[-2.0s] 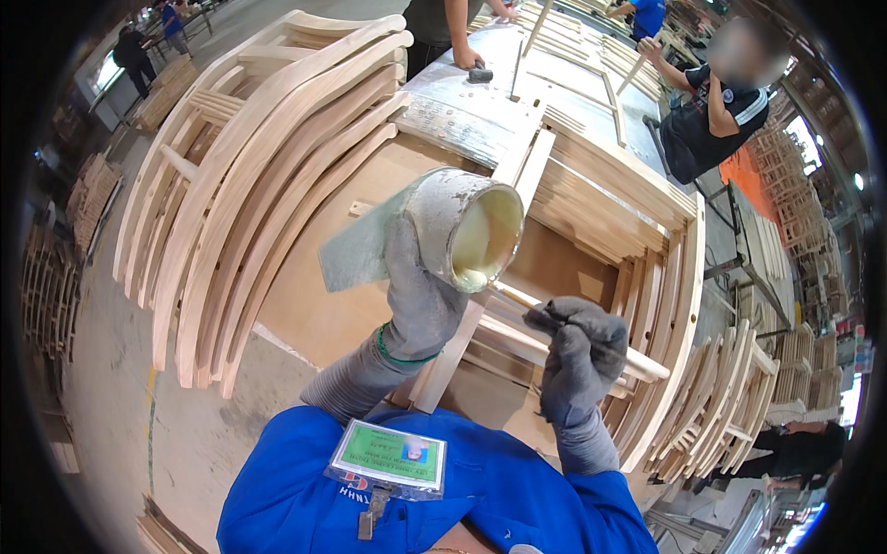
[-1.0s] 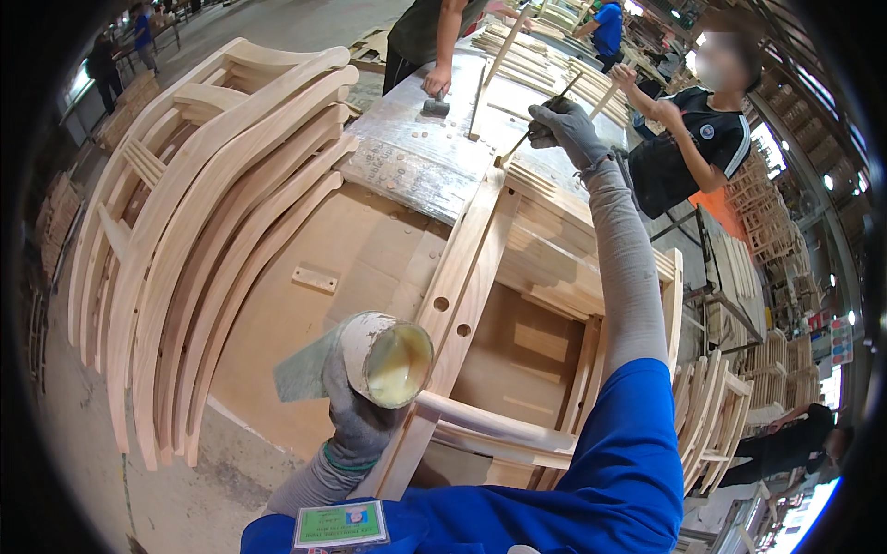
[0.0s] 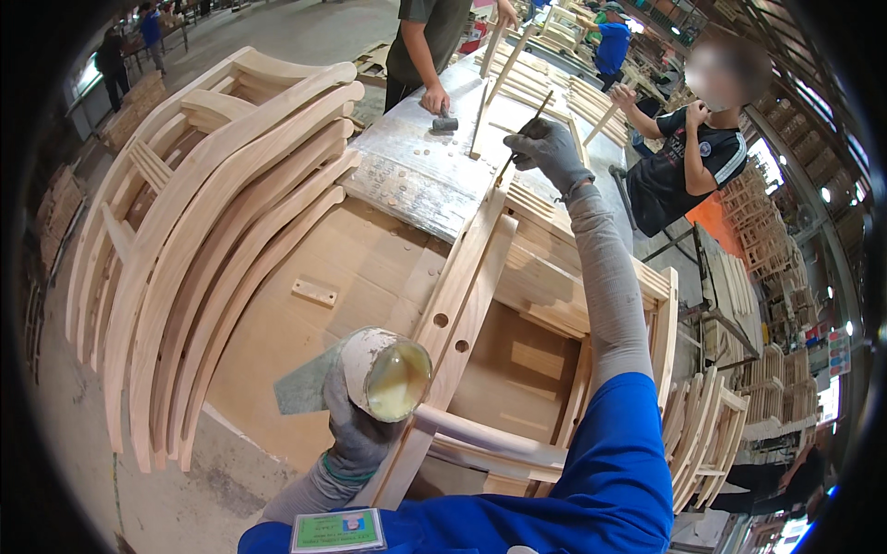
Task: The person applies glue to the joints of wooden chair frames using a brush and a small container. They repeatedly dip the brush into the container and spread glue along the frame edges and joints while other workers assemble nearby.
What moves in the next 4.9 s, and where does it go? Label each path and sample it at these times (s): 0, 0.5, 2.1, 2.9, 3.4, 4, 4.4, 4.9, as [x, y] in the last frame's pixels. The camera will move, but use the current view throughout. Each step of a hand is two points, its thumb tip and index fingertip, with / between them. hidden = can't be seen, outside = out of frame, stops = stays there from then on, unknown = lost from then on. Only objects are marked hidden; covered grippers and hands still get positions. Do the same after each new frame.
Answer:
small white glue container: [385, 374] [385, 369] [320, 375] [311, 368] [313, 371] [285, 423] [243, 464] [227, 485]
thin wooden glue brush: [525, 136] [512, 379] [722, 276] [706, 276] [708, 274] [697, 322] [602, 404] [573, 415]
left hand: [327, 370]/[377, 344] [314, 386]/[343, 332] [313, 384]/[301, 344] [294, 379]/[295, 341] [311, 384]/[294, 340] [314, 435]/[265, 393] [230, 475]/[229, 431] [238, 496]/[231, 456]
right hand: [513, 140]/[518, 142] [531, 375]/[542, 350] [720, 265]/[720, 273] [698, 267]/[700, 276] [699, 272]/[699, 278] [691, 319]/[693, 316] [583, 422]/[593, 389] [561, 410]/[569, 402]

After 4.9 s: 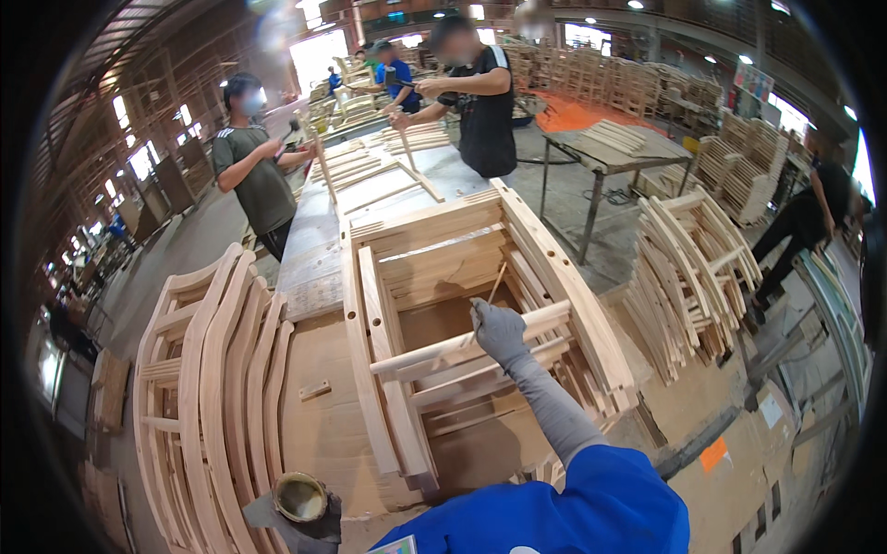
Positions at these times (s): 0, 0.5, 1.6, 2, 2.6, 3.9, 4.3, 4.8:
small white glue container: [301, 500] [269, 493] [302, 481] [306, 484] [310, 499] [313, 503] [312, 504] [312, 510]
thin wooden glue brush: [486, 307] [497, 320] stops
left hand: [308, 499]/[296, 478] [242, 500]/[257, 473] [269, 493]/[290, 464] [274, 497]/[294, 467] [280, 515]/[301, 481] [282, 519]/[303, 484] [281, 521]/[300, 485] [282, 528]/[299, 492]

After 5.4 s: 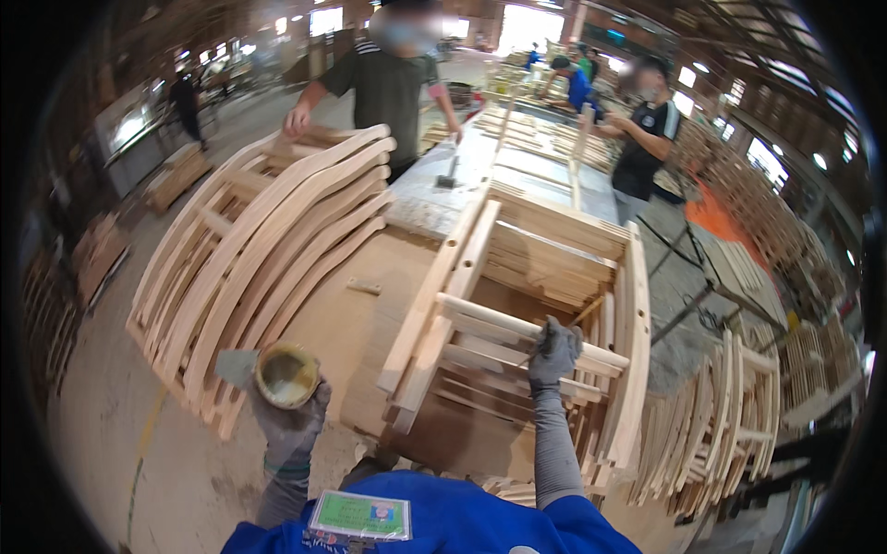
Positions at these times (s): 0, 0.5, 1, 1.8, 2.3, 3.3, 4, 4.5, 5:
small white glue container: [287, 377] [287, 377] [280, 382] [220, 358] [173, 313] [167, 315] [157, 331] stops
thin wooden glue brush: [563, 332] [565, 340] [562, 335] [372, 318] [197, 302] [223, 248] [232, 251] [235, 254] [228, 259]
left hand: [248, 371]/[290, 352] [246, 378]/[278, 353] [241, 386]/[269, 359] [192, 374]/[204, 352] [161, 323]/[167, 304] [177, 328]/[147, 315] [169, 341]/[138, 331] stops
right hand: [547, 328]/[552, 317] [556, 328]/[561, 318] [558, 328]/[561, 318] [371, 322]/[370, 309] [193, 313]/[190, 298] [221, 245]/[226, 244] [224, 262]/[232, 261] [226, 263]/[236, 262] [221, 267]/[227, 264]

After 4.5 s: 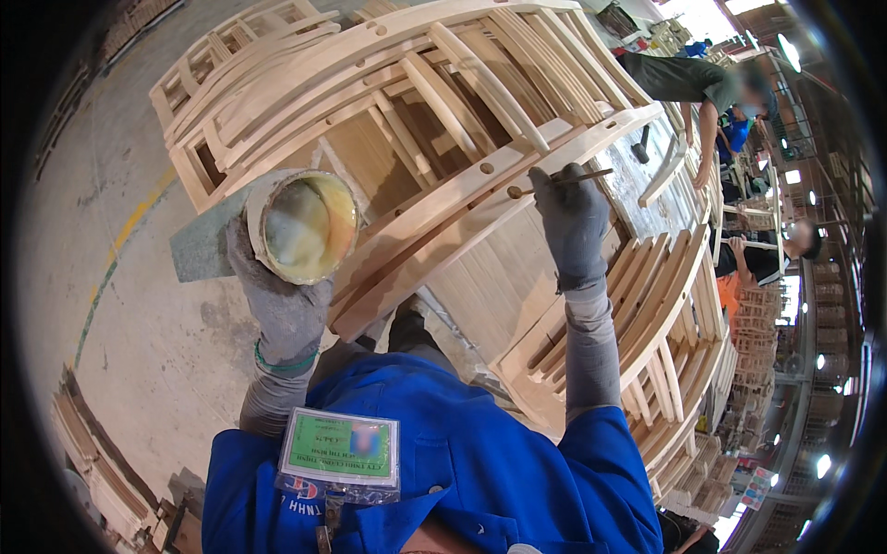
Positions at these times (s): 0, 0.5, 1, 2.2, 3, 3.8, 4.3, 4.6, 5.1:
small white glue container: [302, 227] [312, 228] [348, 222] [231, 209] [230, 204] [263, 162] [360, 100] [358, 108] [328, 122]
thin wooden glue brush: [564, 183] [568, 196] [490, 282] outside outside [425, 195] [510, 213] [559, 15] outside
left hand: [331, 255]/[240, 216] [338, 261]/[248, 217] [379, 273]/[276, 220] [225, 225]/[204, 204] [185, 230]/[198, 190] [289, 189]/[183, 194] [385, 147]/[293, 112] [370, 135]/[311, 106] [344, 142]/[291, 112]
right hand: [533, 175]/[549, 187] [543, 193]/[551, 194] [442, 286]/[457, 262] outside outside [399, 225]/[401, 190] [488, 227]/[499, 202] [577, 15]/[567, 12] outside

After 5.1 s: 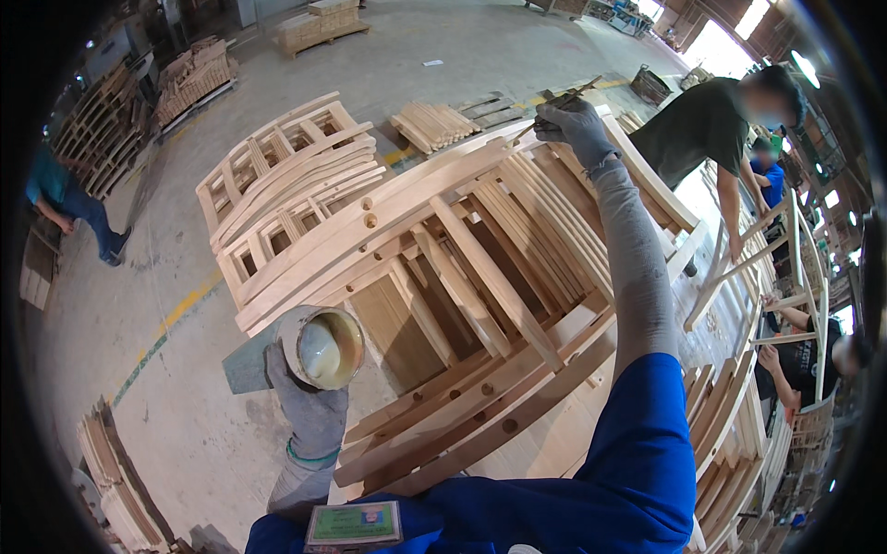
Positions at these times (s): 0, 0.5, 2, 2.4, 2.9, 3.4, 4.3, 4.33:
small white glue container: [322, 348] [324, 350] [298, 421] [337, 435] [395, 398] [370, 384] [380, 371] [379, 370]
thin wooden glue brush: [554, 111] [539, 112] [436, 507] [469, 543] [694, 311] [667, 254] [678, 261] [677, 259]
left hand: [339, 368]/[284, 339] [281, 364]/[289, 334] [329, 426]/[243, 447] [363, 456]/[261, 440] [416, 423]/[333, 387] [392, 407]/[313, 375] [398, 393]/[328, 363] [397, 392]/[329, 363]
right hand: [538, 106]/[538, 112] [521, 120]/[524, 119] [407, 510]/[405, 505] [450, 537]/[471, 551] [710, 308]/[707, 301] [653, 258]/[658, 261] [662, 274]/[665, 268] [660, 273]/[664, 268]

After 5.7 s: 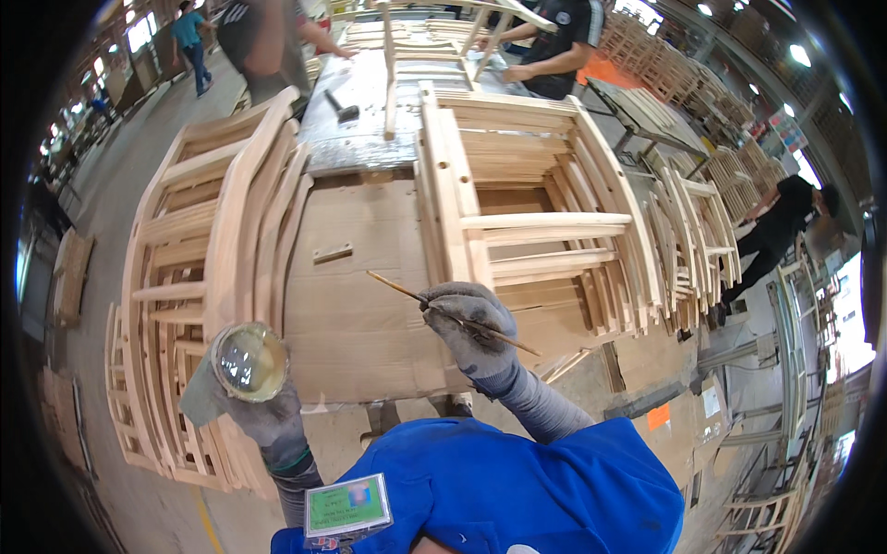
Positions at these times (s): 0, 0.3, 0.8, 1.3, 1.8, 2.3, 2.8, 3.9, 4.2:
small white glue container: [251, 363] [324, 351] [364, 329] [359, 339] [353, 342] [332, 364] [322, 366] [331, 371] [333, 374]
thin wooden glue brush: [452, 313] [578, 288] [605, 281] [602, 269] [598, 273] [588, 270] [594, 275] stops
left hand: [213, 380]/[224, 344] [292, 364]/[293, 331] [331, 348]/[338, 312] [334, 361]/[328, 331] [321, 362]/[326, 330] [301, 391]/[305, 354] [310, 385]/[289, 362] [306, 398]/[300, 367] [305, 402]/[302, 366]
right hand: [432, 317]/[437, 305] [559, 288]/[569, 275] [590, 283]/[598, 275] [589, 274]/[594, 263] [585, 281]/[590, 270] [577, 281]/[583, 270] [583, 282]/[590, 270] [582, 288]/[590, 276] [579, 290]/[587, 277]

